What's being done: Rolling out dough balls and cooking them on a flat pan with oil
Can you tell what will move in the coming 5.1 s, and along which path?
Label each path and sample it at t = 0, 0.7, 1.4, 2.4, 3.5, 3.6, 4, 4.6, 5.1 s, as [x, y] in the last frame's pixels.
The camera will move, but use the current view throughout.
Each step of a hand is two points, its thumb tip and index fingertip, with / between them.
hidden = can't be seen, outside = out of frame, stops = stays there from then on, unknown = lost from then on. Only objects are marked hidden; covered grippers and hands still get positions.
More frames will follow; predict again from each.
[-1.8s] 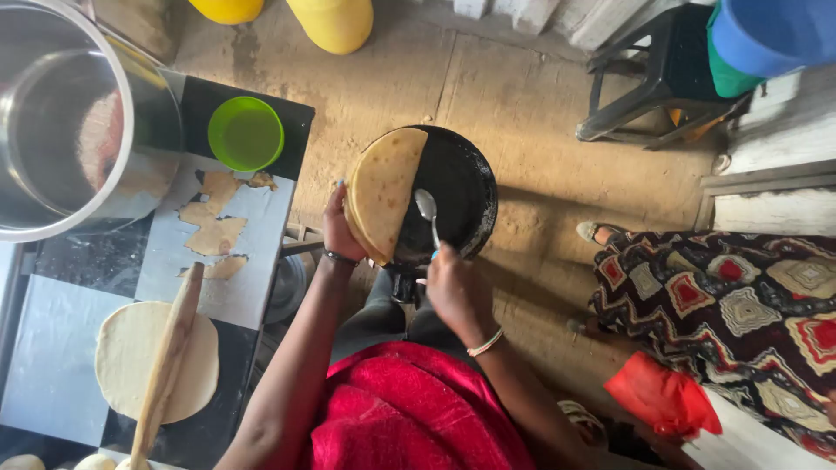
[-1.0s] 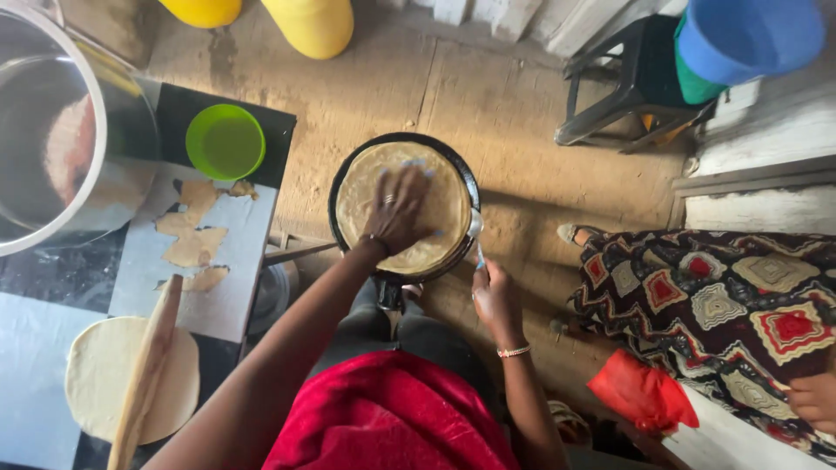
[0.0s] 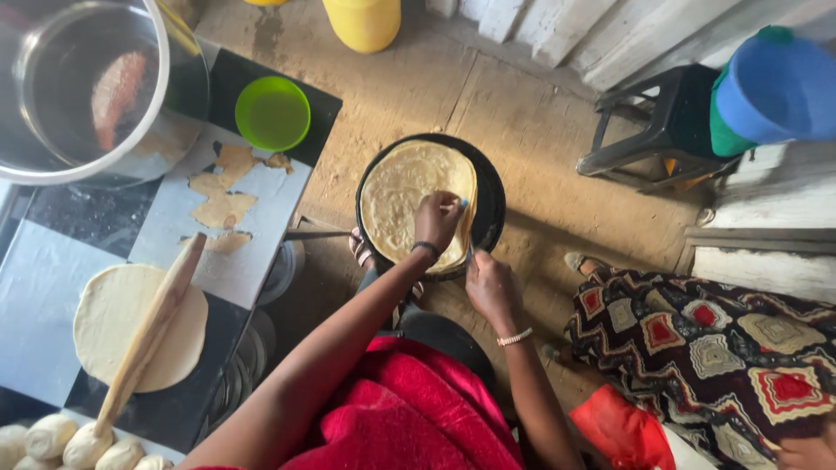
cooked golden flatbread: [415, 202] [423, 203] [416, 206] [424, 205] [430, 201] [433, 198] [436, 203] [106, 6] [101, 94]
metal spoon: [472, 247] [488, 200] [481, 214] [497, 207] [496, 213] [496, 214] [490, 203] [343, 97] outside
left hand: [467, 202]/[457, 197] [289, 280]/[294, 270] [437, 195]/[434, 194] [473, 178]/[451, 183] [369, 190]/[418, 172] [349, 204]/[397, 181] [268, 317]/[274, 297] outside/[30, 107] outside
right hand: [474, 260]/[471, 266] [472, 204]/[495, 213] [465, 218]/[493, 226] [484, 221]/[510, 217] [500, 225]/[493, 223] [500, 208]/[504, 216] [463, 204]/[497, 205] outside/[182, 3] outside

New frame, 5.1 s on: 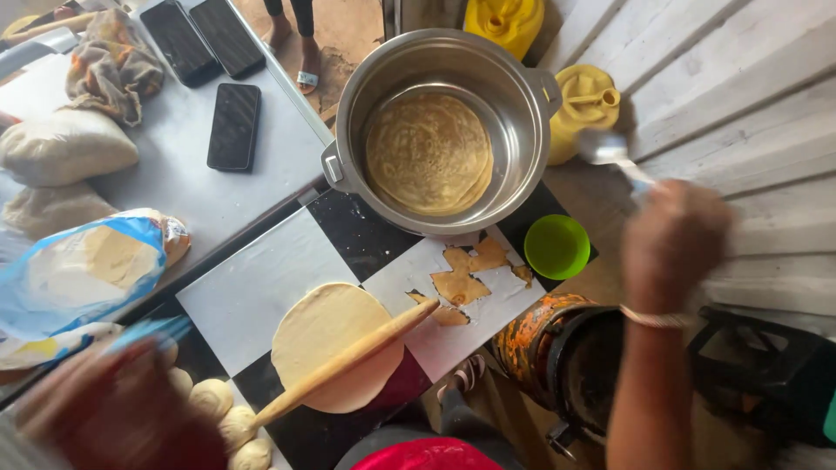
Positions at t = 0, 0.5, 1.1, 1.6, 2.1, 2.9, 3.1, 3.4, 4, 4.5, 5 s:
metal spoon: [627, 167] [583, 269] stops
wooden rolling pin: [345, 362] [345, 362] [345, 372] [372, 339] [341, 350] [426, 381] [530, 395] [683, 443] [656, 406] [410, 411] [347, 315]
flat round sheet of raw dough: [337, 347] [337, 347] [337, 347] [348, 337] [340, 336] [414, 357] [508, 369] [650, 404] [619, 382] [611, 375] [622, 375]
left hand: [135, 334]/[153, 325] [271, 330]/[246, 359] [336, 460]/[329, 461] [294, 328]/[278, 334] [292, 325]/[289, 324] [430, 376]/[395, 335] [530, 415]/[495, 358] [644, 443]/[645, 432] [552, 431]/[556, 449] outside [347, 379]/[317, 395]
right hand: [665, 198]/[658, 196] [613, 285]/[612, 290] [416, 328]/[405, 313] [373, 437]/[384, 416] [324, 426]/[343, 409] outside outside outside outside [610, 368]/[635, 341] [655, 372]/[655, 354]

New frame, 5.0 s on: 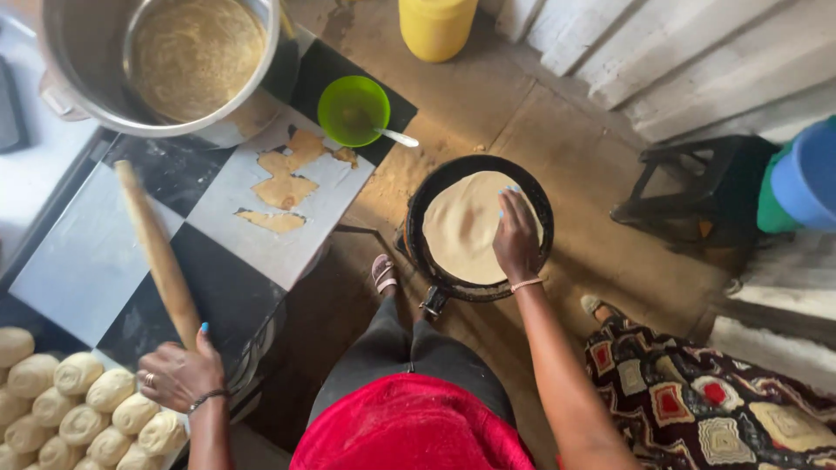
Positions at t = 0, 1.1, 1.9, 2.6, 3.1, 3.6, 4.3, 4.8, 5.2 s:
left hand: [208, 323]/[185, 347] [483, 224]/[487, 195] [483, 213]/[488, 186] [485, 215]/[479, 186] [484, 220]/[482, 189] [488, 222]/[485, 189] [481, 220]/[485, 189] [478, 220]/[470, 190] [481, 216]/[478, 185]
right hand: [505, 211]/[500, 193] [494, 215]/[512, 194] [500, 216]/[509, 193] [495, 208]/[504, 185] [499, 216]/[511, 195] [503, 217]/[522, 196] [499, 218]/[511, 198] [486, 210]/[494, 189] [490, 213]/[513, 194]

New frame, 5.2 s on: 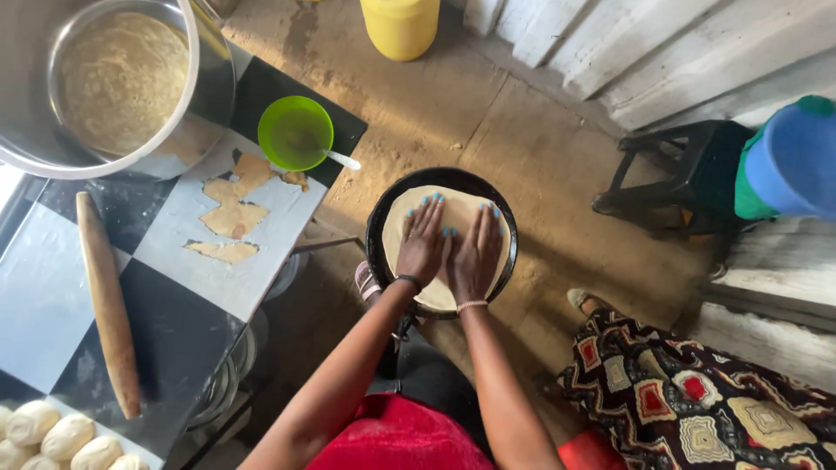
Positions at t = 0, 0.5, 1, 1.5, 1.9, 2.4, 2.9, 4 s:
wooden rolling pin: [107, 304] [107, 304] [107, 304] [107, 304] [107, 304] [107, 304] [107, 304] [35, 458]
flat round sheet of raw dough: [445, 247] [445, 247] [447, 263] [446, 253] [447, 261] [448, 258] [417, 261] [417, 261]
left hand: [448, 233]/[442, 201] [447, 235]/[443, 201] [217, 297]/[209, 247] outside/[61, 463] outside outside outside outside
right hand: [454, 231]/[476, 210] [461, 233]/[468, 211] [423, 239]/[432, 208] [397, 262]/[398, 231] [405, 277]/[402, 262] [432, 292]/[403, 285] [244, 364]/[231, 363] outside/[106, 447]

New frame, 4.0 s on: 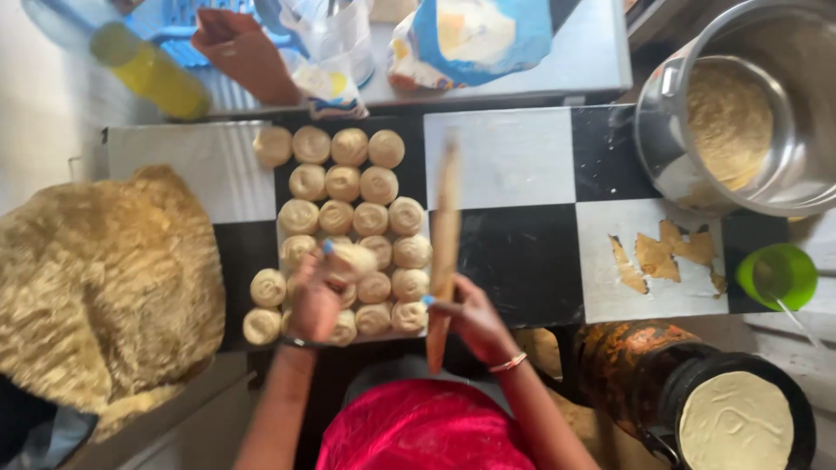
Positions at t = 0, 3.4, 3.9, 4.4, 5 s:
wooden rolling pin: [444, 255] hidden hidden [346, 311] [432, 335]
coiled dough ball: [350, 262] hidden hidden [565, 208] [532, 243]
right hand: [431, 306]/[436, 280] [377, 22]/[371, 32] [391, 14]/[405, 25] [549, 203]/[567, 195] [507, 258]/[530, 221]

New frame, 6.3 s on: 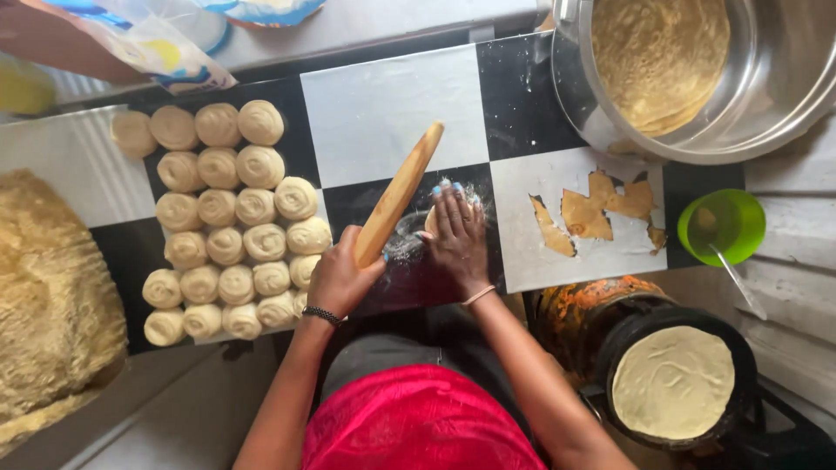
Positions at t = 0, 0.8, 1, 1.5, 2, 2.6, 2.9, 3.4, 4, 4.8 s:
wooden rolling pin: [392, 206] [446, 188] [452, 249] [456, 239] [260, 234] [264, 240] [277, 230] [290, 252] [277, 289] [315, 271]
coiled dough ball: [447, 219] [445, 203] [445, 219] [441, 207] [439, 220] [439, 220] [439, 220] [439, 220] [383, 253] [437, 212]
left hand: [381, 263]/[364, 238] [395, 176]/[360, 142] [407, 257]/[386, 220] [412, 265]/[383, 222] [303, 302]/[279, 305] [296, 307]/[278, 308] [302, 314]/[281, 312] [313, 336]/[297, 344] [308, 363]/[297, 382] [324, 353]/[309, 354]
right hand: [417, 234]/[429, 197] [490, 173]/[508, 129] [488, 263]/[509, 215] [523, 240]/[510, 224] outside outside [396, 123]/[396, 122] [440, 255]/[462, 217] [382, 243]/[402, 233] [393, 256]/[414, 209]

